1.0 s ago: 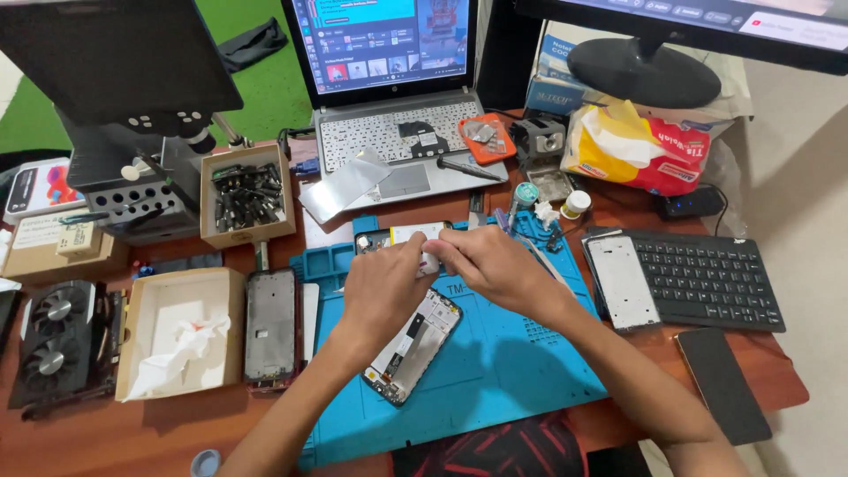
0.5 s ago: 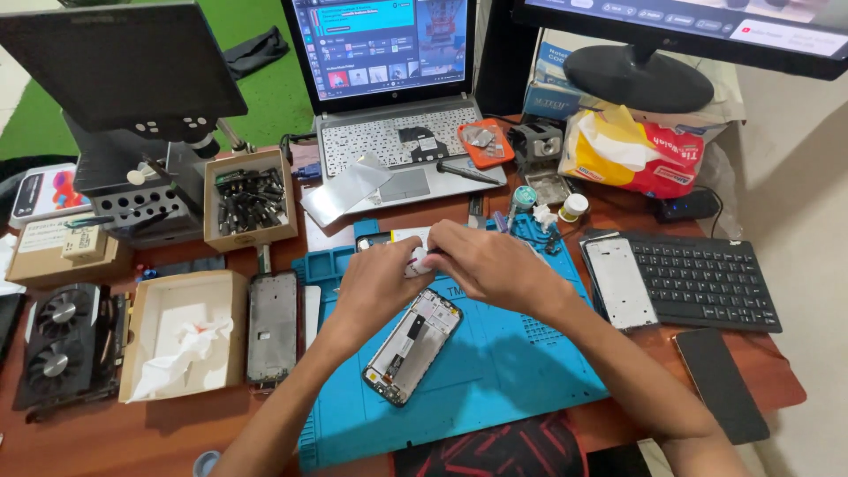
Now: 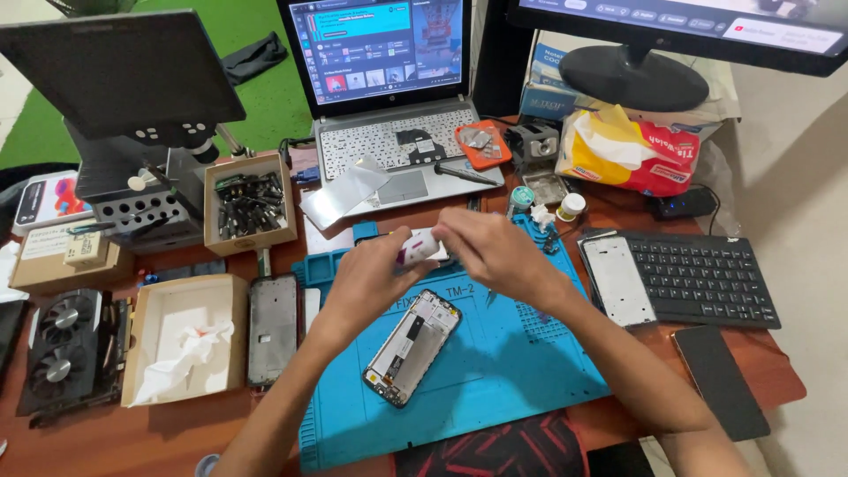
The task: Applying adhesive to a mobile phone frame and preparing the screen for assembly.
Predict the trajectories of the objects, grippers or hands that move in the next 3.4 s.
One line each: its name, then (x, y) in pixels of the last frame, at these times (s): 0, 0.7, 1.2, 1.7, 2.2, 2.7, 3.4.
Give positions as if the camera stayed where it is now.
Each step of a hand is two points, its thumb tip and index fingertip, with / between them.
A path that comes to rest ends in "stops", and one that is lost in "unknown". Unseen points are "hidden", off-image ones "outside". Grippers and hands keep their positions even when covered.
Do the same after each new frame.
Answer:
white and purple glue tube: (417, 248) (440, 227) (436, 214) (419, 205) (431, 204) (425, 202) (431, 225)
left hand: (427, 268)/(415, 253) (425, 257)/(420, 261) (442, 246)/(452, 244) (424, 243)/(437, 245) (431, 244)/(439, 247) (422, 239)/(435, 246) (426, 248)/(433, 261)
right hand: (439, 236)/(425, 233) (473, 186)/(479, 209) (438, 234)/(443, 222) (429, 246)/(436, 238) (437, 241)/(449, 243) (431, 255)/(437, 248) (434, 246)/(438, 251)

